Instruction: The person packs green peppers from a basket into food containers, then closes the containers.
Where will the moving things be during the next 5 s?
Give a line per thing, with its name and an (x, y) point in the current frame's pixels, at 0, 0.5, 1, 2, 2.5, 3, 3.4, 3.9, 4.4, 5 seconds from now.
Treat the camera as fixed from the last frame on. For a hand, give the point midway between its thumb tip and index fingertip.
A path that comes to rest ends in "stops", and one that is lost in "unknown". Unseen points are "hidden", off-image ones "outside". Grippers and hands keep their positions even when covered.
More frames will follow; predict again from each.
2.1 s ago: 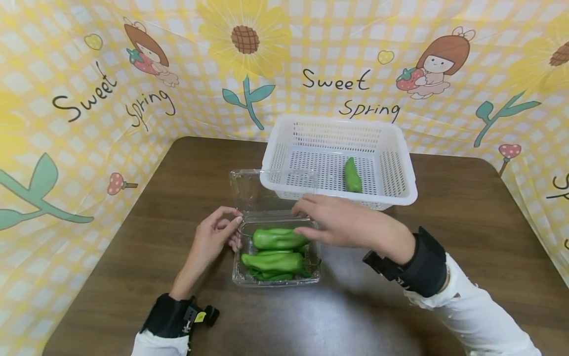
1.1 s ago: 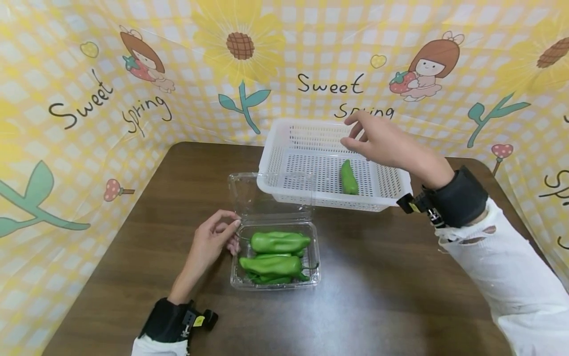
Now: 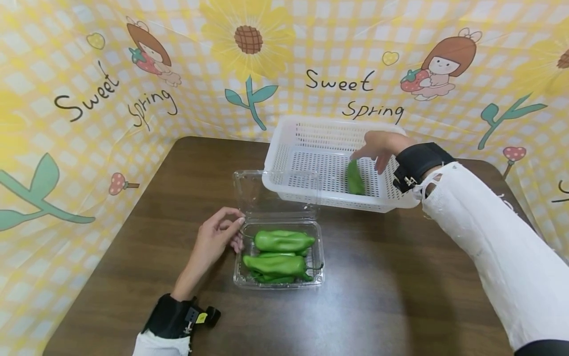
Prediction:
green pepper: (355, 178) (355, 178) (359, 184) (362, 173) (367, 172) (370, 165) (374, 166) (374, 178) (375, 192) (333, 217)
right hand: (347, 154) (340, 174) (340, 182) (349, 176) (351, 173) (353, 165) (358, 167) (358, 179) (360, 194) (325, 222)

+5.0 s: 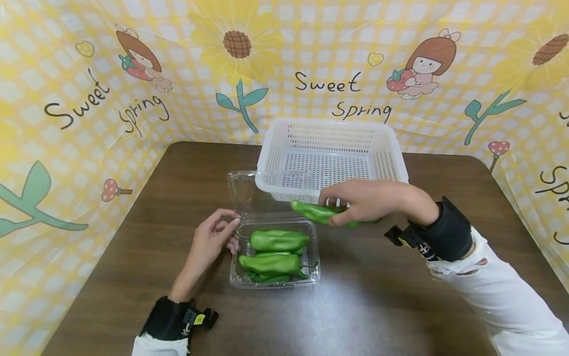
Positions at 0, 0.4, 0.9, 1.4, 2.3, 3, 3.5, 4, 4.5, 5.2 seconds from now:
green pepper: (323, 214) (299, 230) (278, 245) (270, 247) stops
left hand: (231, 219) (231, 219) (231, 219) (232, 219) (232, 218) (231, 218) (231, 218) (232, 218) (224, 220) (220, 222)
right hand: (317, 220) (295, 235) (275, 247) (270, 247) (266, 245) (278, 192) (298, 164) (298, 175) (303, 191) (307, 217)

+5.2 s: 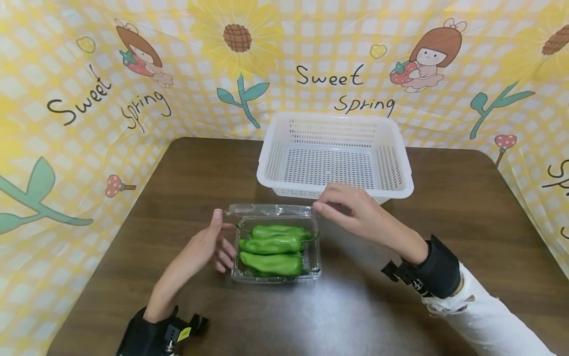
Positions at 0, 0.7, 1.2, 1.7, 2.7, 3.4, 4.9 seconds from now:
clear plastic clamshell container: (276, 243) (276, 247) (276, 246) (278, 246) (284, 245) (300, 244) hidden
left hand: (221, 218) (222, 240) (225, 247) (230, 250) (236, 250) (255, 248) unknown
right hand: (307, 213) (308, 255) (307, 263) (310, 261) (312, 269) (327, 272) unknown

